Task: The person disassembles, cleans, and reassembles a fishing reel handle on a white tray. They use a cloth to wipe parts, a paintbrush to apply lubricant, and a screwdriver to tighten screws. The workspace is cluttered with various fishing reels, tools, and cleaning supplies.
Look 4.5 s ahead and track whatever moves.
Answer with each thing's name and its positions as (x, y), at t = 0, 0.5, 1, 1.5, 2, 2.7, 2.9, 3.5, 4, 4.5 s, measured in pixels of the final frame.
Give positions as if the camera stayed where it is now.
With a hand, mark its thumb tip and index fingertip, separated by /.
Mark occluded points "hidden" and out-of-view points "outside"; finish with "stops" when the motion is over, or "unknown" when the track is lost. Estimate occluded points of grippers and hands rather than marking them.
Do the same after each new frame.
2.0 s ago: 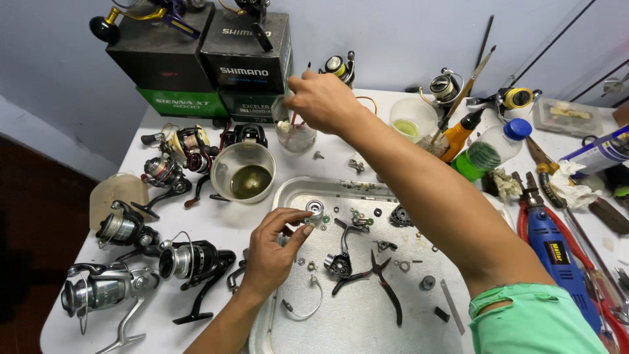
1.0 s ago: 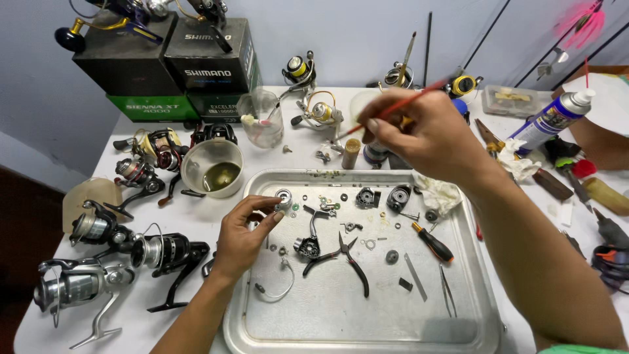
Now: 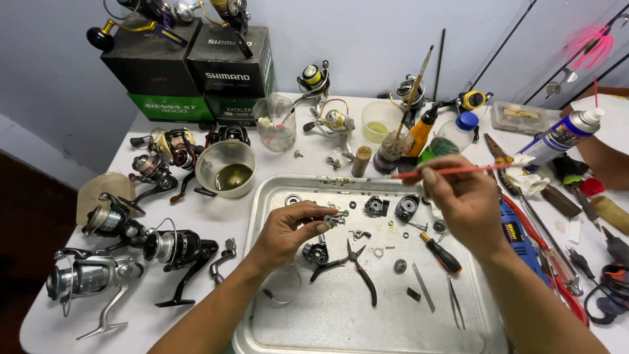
red-handled paintbrush: (444, 172) (423, 235) (419, 241) (418, 244) (419, 252) (412, 147) (415, 146) (414, 228) (416, 234) (416, 240)
small round metal gear: (329, 221) (336, 234) (338, 238) (339, 241) (340, 243) (333, 225) (331, 224) (335, 232) (338, 235) (338, 236)
left hand: (330, 223)/(335, 207) (334, 237)/(343, 223) (336, 242)/(345, 227) (339, 244)/(348, 231) (339, 244)/(348, 231) (332, 230)/(338, 215) (330, 228)/(337, 213) (334, 233)/(342, 220) (337, 238)/(345, 223) (336, 240)/(344, 226)
right hand: (425, 176)/(418, 168) (394, 238)/(387, 231) (392, 245)/(385, 235) (392, 246)/(389, 239) (388, 254)/(382, 244) (384, 148)/(387, 149) (389, 147)/(391, 148) (390, 228)/(381, 220) (387, 233)/(380, 228) (388, 243)/(381, 237)

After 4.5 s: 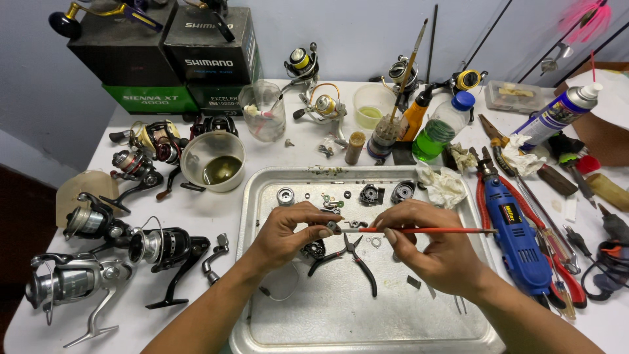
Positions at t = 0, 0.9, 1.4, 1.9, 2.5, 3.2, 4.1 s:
red-handled paintbrush: (416, 230) (447, 203) (472, 197) (452, 197) (441, 195) stops
small round metal gear: (333, 228) (315, 207) (317, 209) (321, 212) (324, 216) (329, 233) (339, 231)
left hand: (331, 232)/(339, 217) (315, 211)/(320, 198) (316, 214)/(323, 202) (323, 218)/(330, 203) (324, 219)/(332, 205) (332, 238)/(342, 225) (312, 259)/(308, 239)
right hand: (386, 233)/(378, 228) (461, 214)/(438, 195) (465, 210)/(459, 187) (452, 205)/(444, 183) (444, 208)/(440, 183) (330, 233)/(327, 228) (341, 237)/(342, 228)

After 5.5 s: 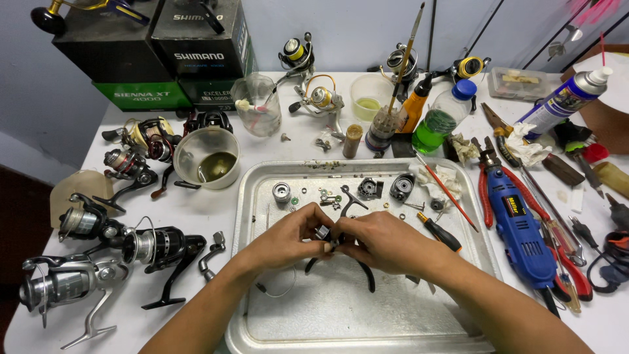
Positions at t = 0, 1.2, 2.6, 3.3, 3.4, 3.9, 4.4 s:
red-handled paintbrush: (445, 190) (445, 190) (448, 173) (397, 112) (391, 110) (421, 167) (382, 217)
black reel body with stem and foot: (333, 233) (325, 224) (307, 200) (302, 200) (303, 201) (308, 206) (318, 213)
left hand: (332, 251)/(333, 228) (322, 237)/(324, 218) (298, 202)/(303, 187) (292, 193)/(302, 180) (292, 193)/(303, 181) (296, 197)/(308, 189) (308, 213)/(319, 198)
right hand: (345, 246)/(336, 236) (332, 235)/(341, 228) (447, 185)/(452, 168) (375, 122)/(373, 116) (371, 121)/(369, 116) (393, 172)/(388, 167) (354, 220)/(345, 213)

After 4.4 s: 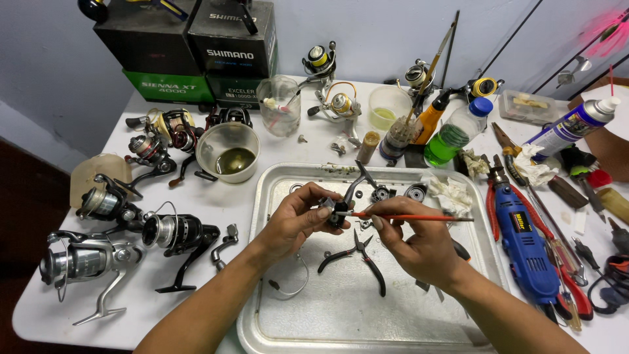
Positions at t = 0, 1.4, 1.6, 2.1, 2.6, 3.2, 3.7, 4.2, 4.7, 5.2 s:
red-handled paintbrush: (405, 217) (449, 202) (432, 143) (412, 126) (426, 190) (395, 213) (395, 214) (398, 213) (437, 148) (411, 137)
black reel body with stem and foot: (337, 211) (333, 205) stops
left hand: (328, 210)/(338, 198) (325, 202)/(329, 191) stops
right hand: (375, 218)/(368, 212) (410, 196)/(400, 193) (401, 145)/(398, 142) (388, 134)/(386, 130) (385, 188)/(382, 183) (360, 208)/(350, 204) (359, 211)/(349, 206) (362, 209)/(353, 205) (408, 146)/(403, 143) (396, 142)/(389, 136)

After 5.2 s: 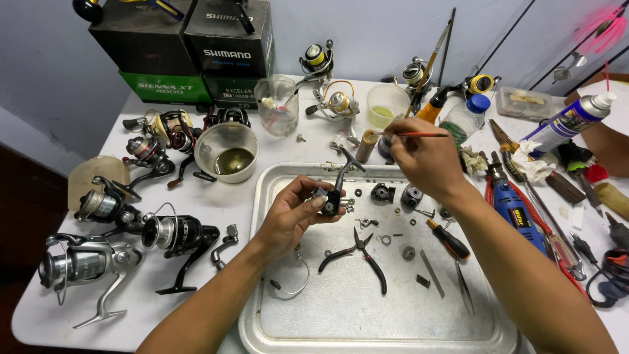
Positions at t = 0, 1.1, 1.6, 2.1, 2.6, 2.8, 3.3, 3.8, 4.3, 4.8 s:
red-handled paintbrush: (411, 135) (397, 230) (398, 224) (397, 226) (397, 227) (393, 236) (393, 239) (398, 229) (396, 229) (402, 233)
right hand: (395, 139)/(389, 134) (368, 222)/(354, 219) (370, 219)/(356, 215) (368, 222)/(356, 220) (371, 221)/(357, 220) (365, 228)/(352, 227) (369, 228)/(356, 227) (371, 217)/(357, 218) (366, 222)/(355, 221) (372, 221)/(359, 220)

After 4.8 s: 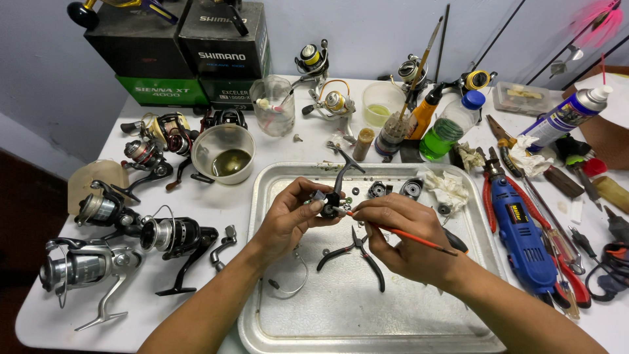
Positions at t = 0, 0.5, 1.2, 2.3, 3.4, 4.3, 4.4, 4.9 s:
red-handled paintbrush: (396, 231) (390, 227) (407, 130) (389, 210) (388, 216) (388, 211) (389, 211) (387, 215)
right hand: (366, 219)/(354, 219) (364, 218)/(353, 218) (387, 134)/(382, 131) (359, 206)/(349, 202) (362, 210)/(350, 210) (362, 209)/(353, 208) (363, 209)/(352, 208) (360, 211)/(348, 209)

